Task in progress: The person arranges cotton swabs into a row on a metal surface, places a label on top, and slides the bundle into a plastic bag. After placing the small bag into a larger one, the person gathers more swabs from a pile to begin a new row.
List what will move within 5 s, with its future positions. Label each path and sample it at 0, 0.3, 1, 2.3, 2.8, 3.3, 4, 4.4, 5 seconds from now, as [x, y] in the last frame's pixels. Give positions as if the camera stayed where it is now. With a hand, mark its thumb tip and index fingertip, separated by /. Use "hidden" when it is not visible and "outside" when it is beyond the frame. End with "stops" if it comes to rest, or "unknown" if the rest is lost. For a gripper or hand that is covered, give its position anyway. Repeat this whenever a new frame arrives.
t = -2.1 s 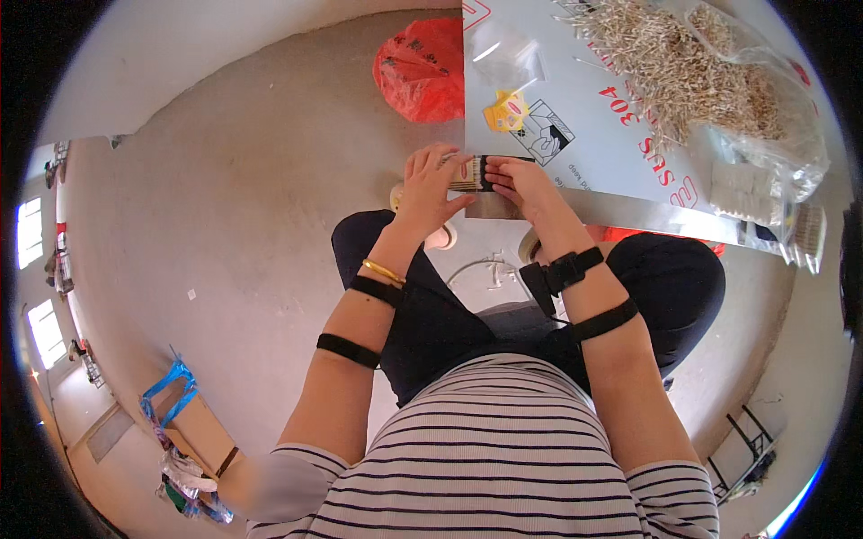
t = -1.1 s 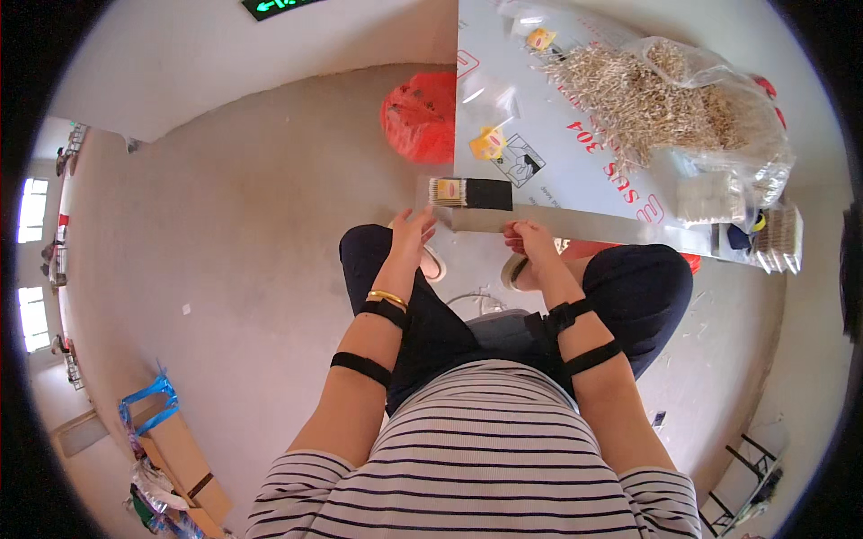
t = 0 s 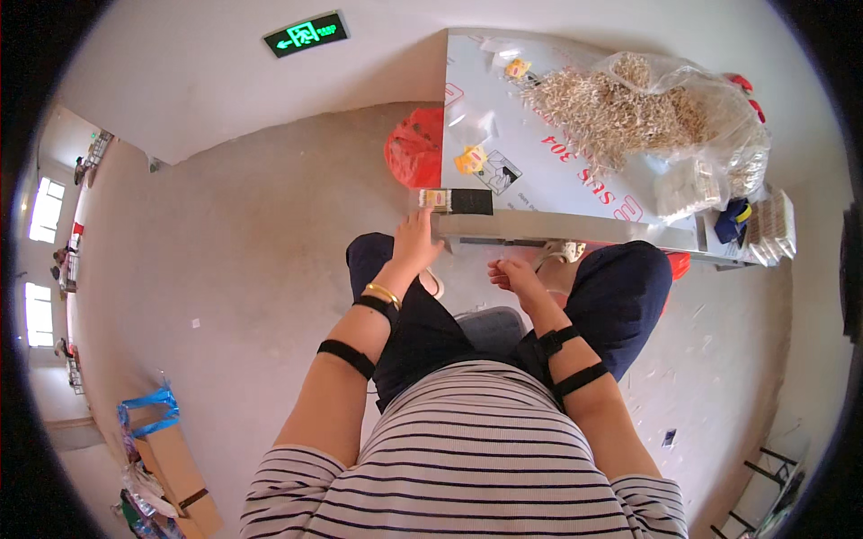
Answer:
left hand: [440, 244]/[430, 207] [439, 222]/[436, 185] [511, 212]/[511, 187] [525, 245]/[513, 198] unknown
right hand: [497, 260]/[486, 265] [485, 260]/[475, 265] [558, 188]/[556, 191] [560, 168]/[579, 147] [552, 185]/[560, 171] [583, 178]/[580, 169] [571, 189]/[573, 183] [551, 184]/[553, 174] [561, 161]/[560, 158]

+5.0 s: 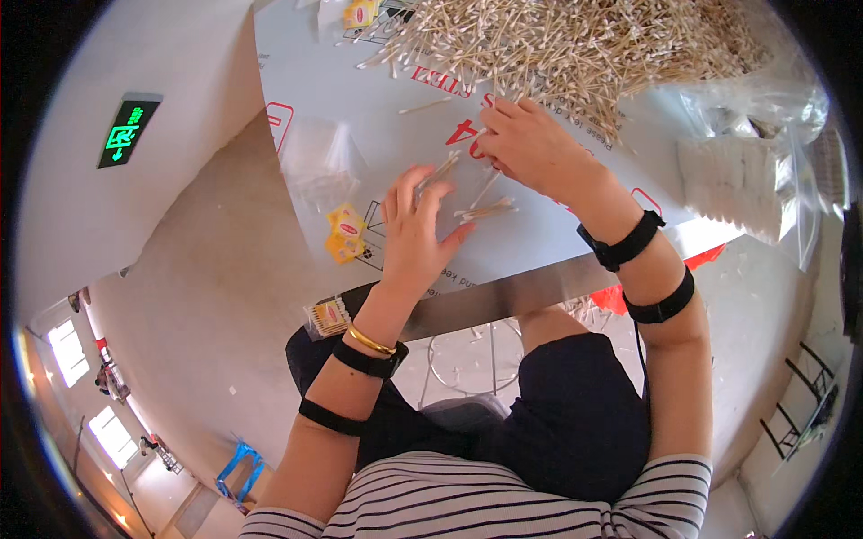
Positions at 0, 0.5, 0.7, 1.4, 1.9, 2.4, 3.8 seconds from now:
left hand: [466, 227]/[448, 185] [463, 225]/[445, 183] [467, 220]/[445, 179] [502, 244]/[483, 180] [484, 245]/[469, 180] [478, 209]/[441, 151] [461, 171]/[461, 166]
right hand: [498, 155]/[495, 152] [647, 260]/[654, 252] [683, 286]/[691, 282] [544, 195]/[545, 178] [532, 201]/[538, 193] [510, 195]/[515, 182] [530, 186]/[523, 164]

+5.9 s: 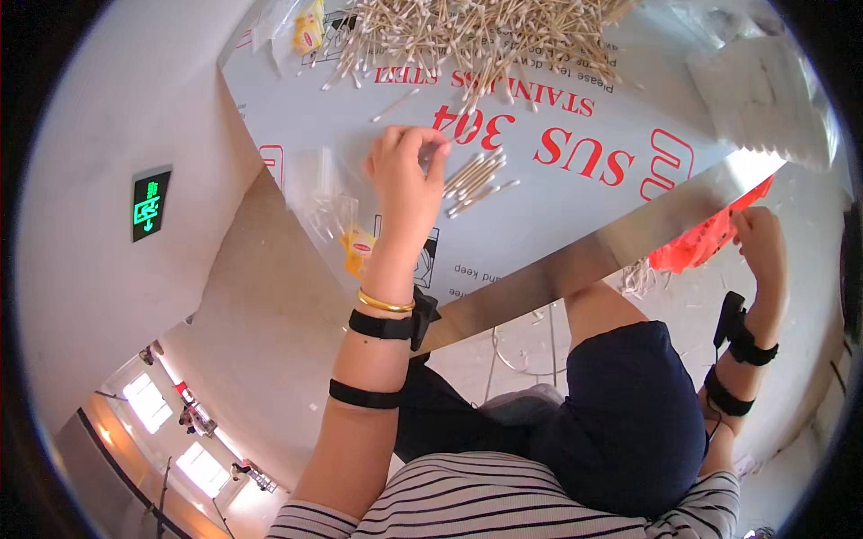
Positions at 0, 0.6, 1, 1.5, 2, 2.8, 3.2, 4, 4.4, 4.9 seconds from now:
left hand: [444, 148]/[439, 140] [484, 200]/[457, 169] [469, 220]/[458, 203] [460, 220]/[462, 212] [463, 216]/[462, 209] [436, 140]/[396, 103] [448, 168]/[458, 156] [438, 131]/[430, 127] [422, 138]/[411, 124] [428, 114]/[422, 101]
right hand: [735, 212]/[741, 232] [647, 189]/[658, 193] [535, 190]/[537, 179] [527, 177]/[529, 169] [523, 179]/[526, 168] [533, 173]/[535, 165] [535, 177]/[536, 167] stops

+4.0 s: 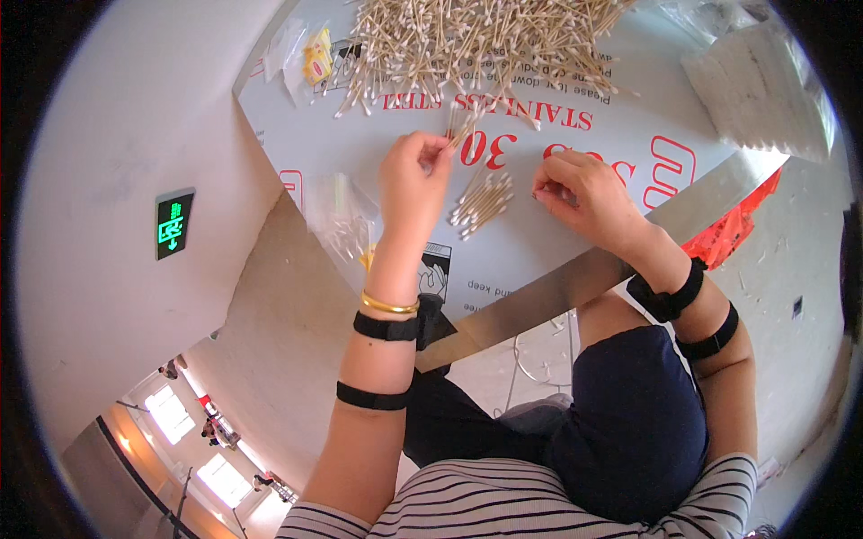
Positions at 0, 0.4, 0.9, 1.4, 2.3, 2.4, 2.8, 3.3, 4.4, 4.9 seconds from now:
row of wooden cotton swabs: [481, 203] [481, 203] [481, 203] [487, 192] [481, 198] [475, 200] [475, 200] [475, 200] [475, 200] [471, 184]
left hand: [451, 152]/[442, 148] [436, 160]/[424, 147] [439, 136]/[434, 124] [501, 187]/[461, 129] [493, 189]/[451, 134] [489, 178]/[453, 128] [483, 131]/[472, 108] [457, 170]/[451, 150] [451, 164]/[423, 131] [473, 205]/[433, 157]
right hand: [548, 193]/[546, 187] [548, 192]/[546, 186] [547, 193]/[548, 186] [546, 196]/[549, 186] [506, 144]/[497, 134] [506, 144]/[500, 134] [532, 136]/[517, 125] [518, 155]/[506, 146] [539, 154]/[507, 144] [543, 171]/[515, 141]

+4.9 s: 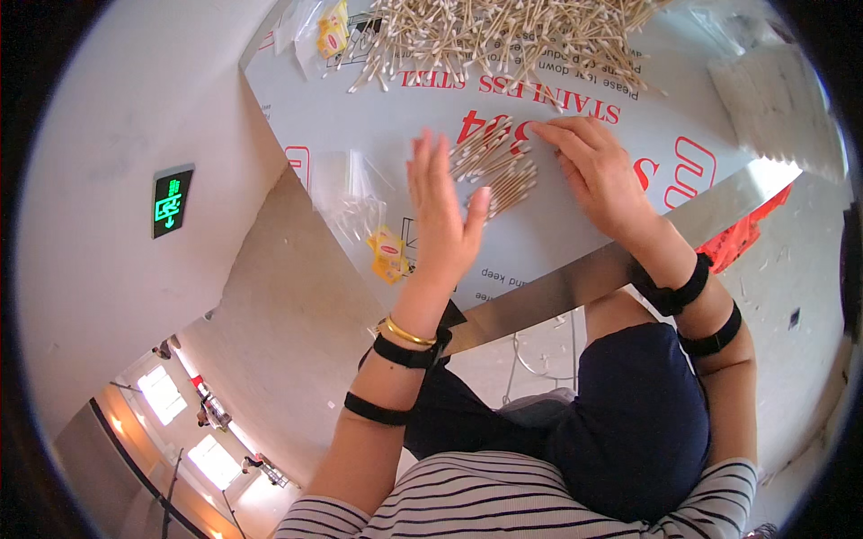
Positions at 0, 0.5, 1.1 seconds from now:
left hand: [490, 191]/[451, 139] [463, 179]/[415, 136] [441, 141]/[402, 111]
right hand: [564, 161]/[538, 128] [495, 150]/[475, 99] [534, 138]/[508, 100]

